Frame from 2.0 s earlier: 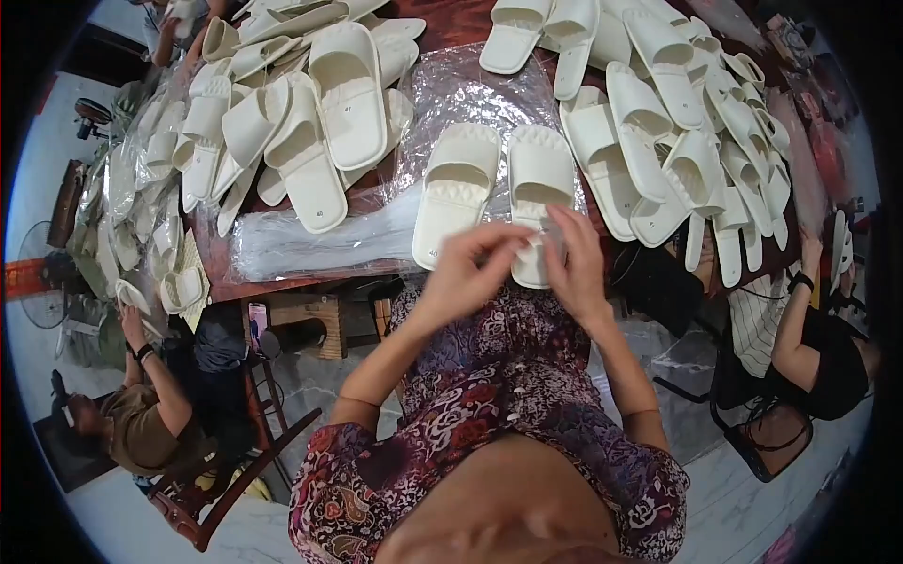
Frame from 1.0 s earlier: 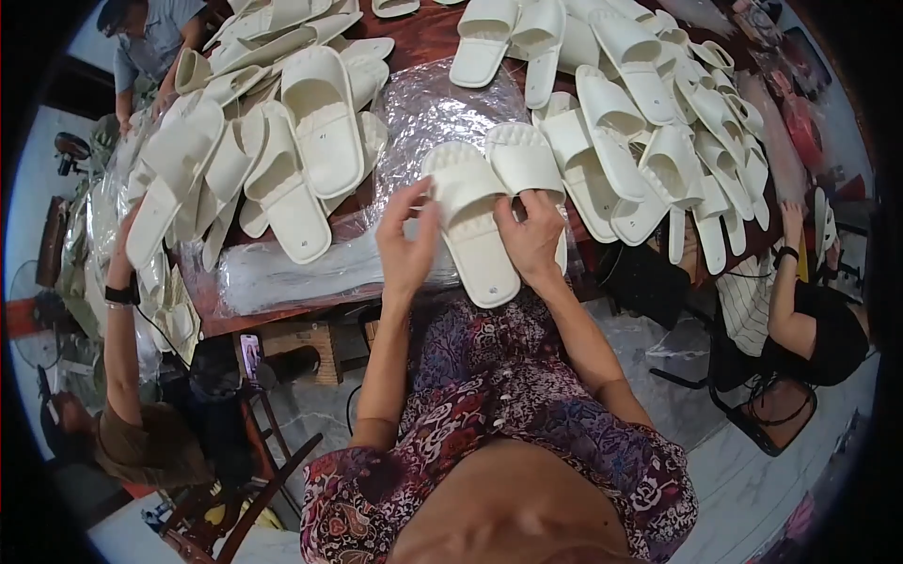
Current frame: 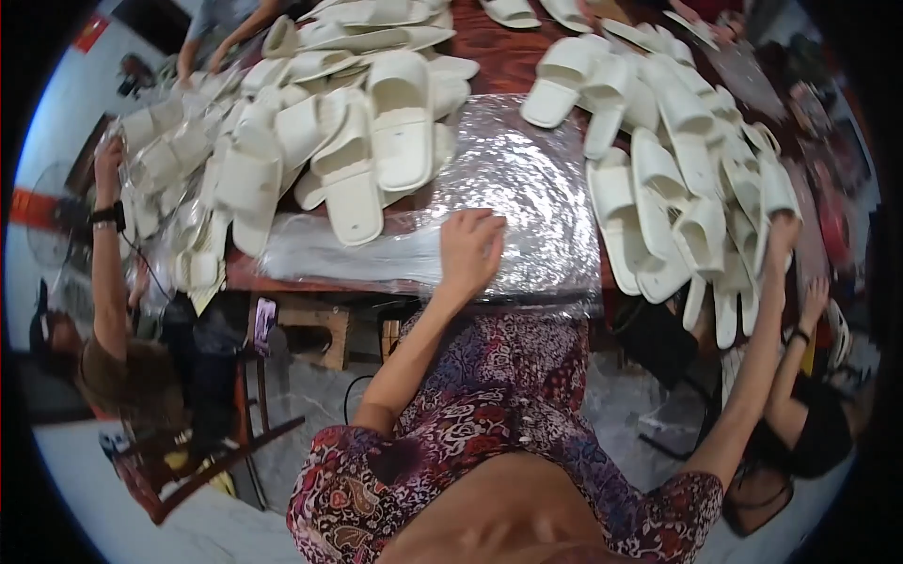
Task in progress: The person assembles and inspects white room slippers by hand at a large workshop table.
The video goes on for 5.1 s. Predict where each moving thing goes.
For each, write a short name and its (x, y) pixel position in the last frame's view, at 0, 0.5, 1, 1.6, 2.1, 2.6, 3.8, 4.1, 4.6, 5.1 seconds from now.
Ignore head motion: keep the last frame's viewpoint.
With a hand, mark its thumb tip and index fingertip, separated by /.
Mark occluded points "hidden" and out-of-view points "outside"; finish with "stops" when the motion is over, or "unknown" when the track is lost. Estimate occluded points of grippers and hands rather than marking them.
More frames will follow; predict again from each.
pair of white slippers: (773, 197) (772, 192) (765, 190) (742, 192) stops
pair of white slippers: (244, 183) (244, 183) (244, 183) (242, 184) (238, 187) (235, 185) (305, 209) (462, 243) (482, 240) (486, 244)
left hand: (495, 234)/(499, 221) (490, 237)/(492, 223) (478, 226)/(481, 208) (229, 210)/(211, 220) (209, 201)/(203, 209) (198, 196)/(206, 192) (246, 245)/(265, 212) (450, 257)/(428, 231) (512, 261)/(462, 229) (448, 281)/(444, 253)
right hand: (784, 208)/(787, 211) (774, 204)/(779, 207) (762, 197)/(773, 197) (529, 240)/(520, 234) (498, 257)/(489, 250) (495, 258)/(488, 251) (498, 252)/(490, 241) (542, 259)/(543, 244) (552, 257)/(566, 231) (542, 263)/(558, 234)

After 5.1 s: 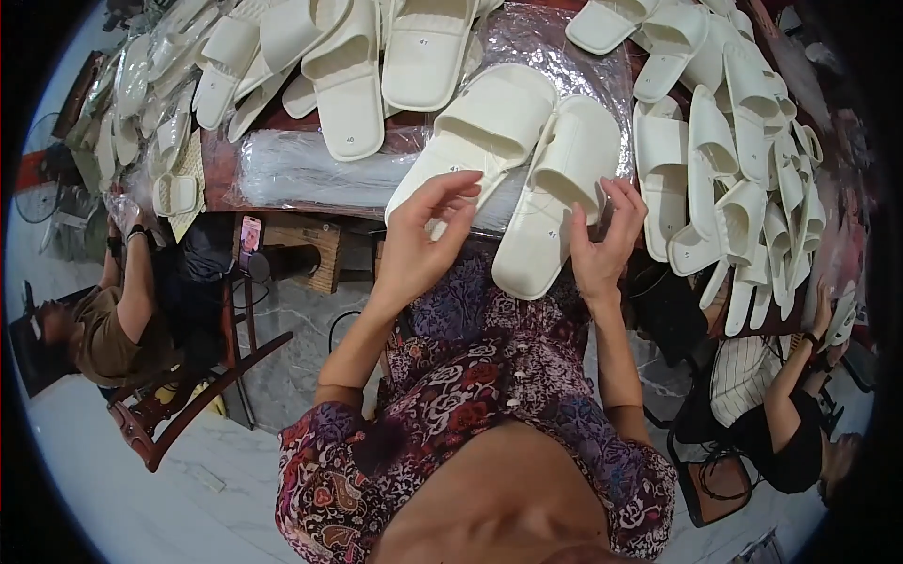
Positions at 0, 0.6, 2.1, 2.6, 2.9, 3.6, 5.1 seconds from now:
left hand: (473, 211)/(473, 176) (520, 142)/(521, 83) (541, 81)/(531, 78) (533, 75)/(528, 74) (539, 76)/(535, 74) (547, 67)/(546, 71) (501, 106)/(501, 71)
right hand: (581, 209)/(606, 181) (602, 211)/(605, 184) (606, 210)/(612, 182) (612, 176)/(616, 152) (574, 115)/(575, 114) (567, 78)/(566, 83) (614, 171)/(617, 158)

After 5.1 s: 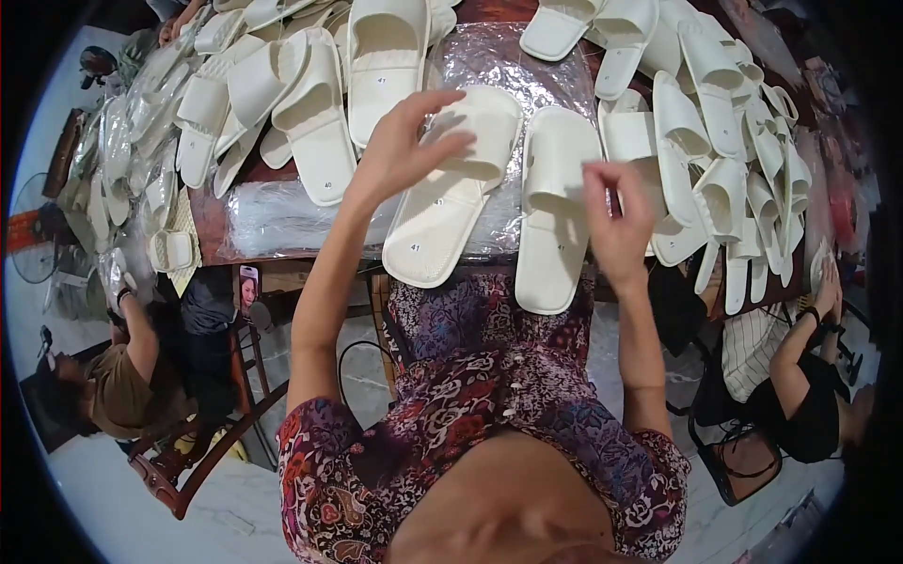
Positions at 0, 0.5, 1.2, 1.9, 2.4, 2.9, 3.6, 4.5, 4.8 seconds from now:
pair of white slippers: (505, 192) (519, 191) (535, 173) (720, 112) (766, 141) (776, 148) (778, 163) stops
pair of white slippers: (200, 120) (200, 120) (200, 120) (200, 120) (200, 120) (200, 120) (200, 117) (216, 98) (212, 99)
left hand: (461, 130)/(456, 95) (460, 164)/(468, 139) (464, 179)/(475, 151) (471, 183)/(474, 160) (471, 190)/(472, 168) (445, 175)/(443, 151) (205, 135)/(192, 127) (201, 92)/(200, 88) (198, 93)/(200, 95)
right hand: (580, 174)/(582, 161) (525, 205)/(545, 173) (533, 170)/(542, 161) (757, 122)/(751, 140) (777, 132)/(779, 146) (780, 149)/(791, 166) (718, 166)/(728, 143) (538, 204)/(530, 192) (537, 204)/(529, 192)

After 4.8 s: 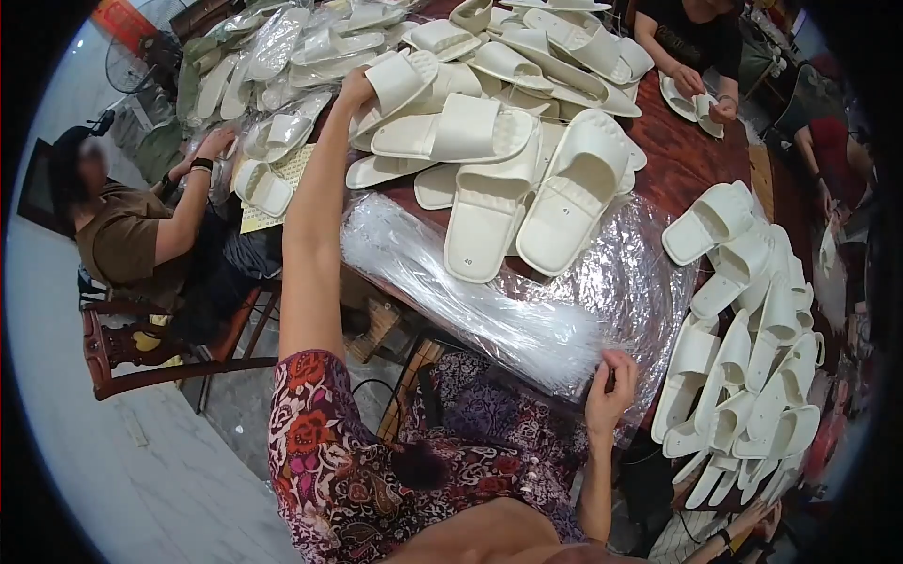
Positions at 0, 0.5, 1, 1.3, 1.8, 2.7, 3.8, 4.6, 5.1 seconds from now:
pair of white slippers: (392, 87) (361, 97) (571, 356) (589, 338) (587, 338) (600, 346) stops
left hand: (385, 72)/(383, 73) (337, 80)/(336, 61) (558, 352)/(578, 322) (595, 346)/(609, 317) (541, 320)/(555, 293) (562, 300)/(586, 289) (571, 316)/(590, 303) stops
right hand: (606, 366)/(605, 354) (606, 365)/(607, 354) (629, 375)/(632, 364) (642, 382)/(654, 364) (623, 374)/(645, 344) (625, 365)/(653, 337) (592, 271)/(593, 265) (645, 267)/(645, 263) (635, 277)/(642, 281)

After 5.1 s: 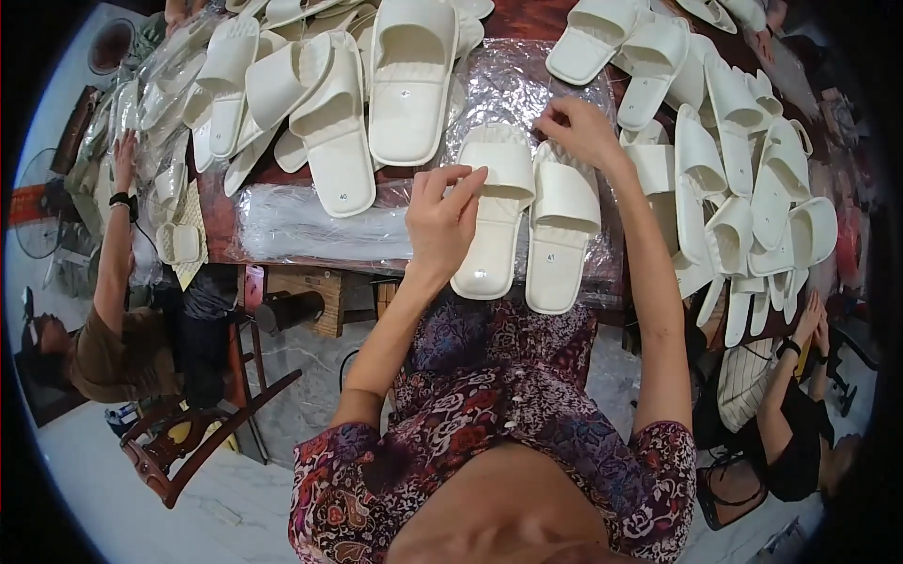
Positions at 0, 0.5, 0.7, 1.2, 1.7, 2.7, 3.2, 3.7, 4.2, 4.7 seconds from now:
pair of white slippers: (528, 216) (528, 216) (529, 217) (529, 216) (547, 208) (764, 166) (780, 190) (779, 184) (785, 208) (785, 208)
left hand: (467, 195)/(482, 169) (468, 194)/(482, 169) (468, 195)/(481, 170) (465, 186)/(479, 163) (485, 195)/(501, 171) (489, 200)/(500, 185) (497, 203)/(507, 187) (500, 201)/(508, 185) (318, 125)/(317, 107) (226, 82)/(202, 77)
right hand: (537, 122)/(551, 123) (556, 125)/(558, 120) (574, 134)/(578, 127) (550, 238)/(564, 218) (541, 198)/(548, 196) (787, 171)/(781, 180) (796, 183)/(796, 194) (777, 189)/(790, 199) (728, 189)/(741, 169) (549, 229)/(546, 214)

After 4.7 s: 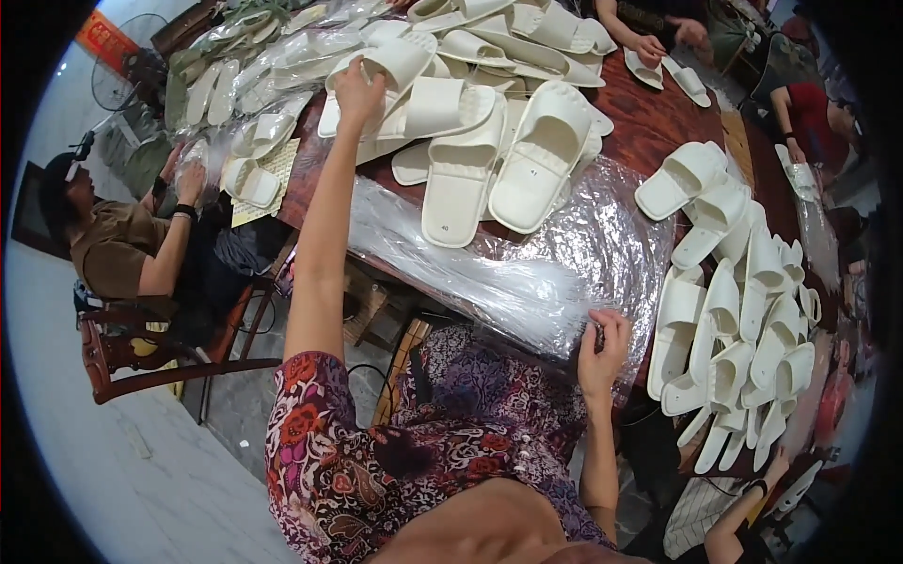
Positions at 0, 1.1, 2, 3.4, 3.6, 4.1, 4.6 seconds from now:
pair of white slippers: (378, 82) (355, 66) (557, 299) stops
left hand: (378, 74)/(360, 54) (329, 64)/(332, 34) (551, 301)/(575, 269) (509, 292)/(523, 278) (509, 290)/(523, 277) (505, 283)/(516, 275) (509, 266)/(522, 256)
right hand: (592, 328)/(594, 315) (593, 333)/(594, 323) (624, 341)/(633, 328) (605, 283)/(611, 276) (617, 251)/(620, 245) (626, 245)/(625, 244) (640, 250)/(638, 249)

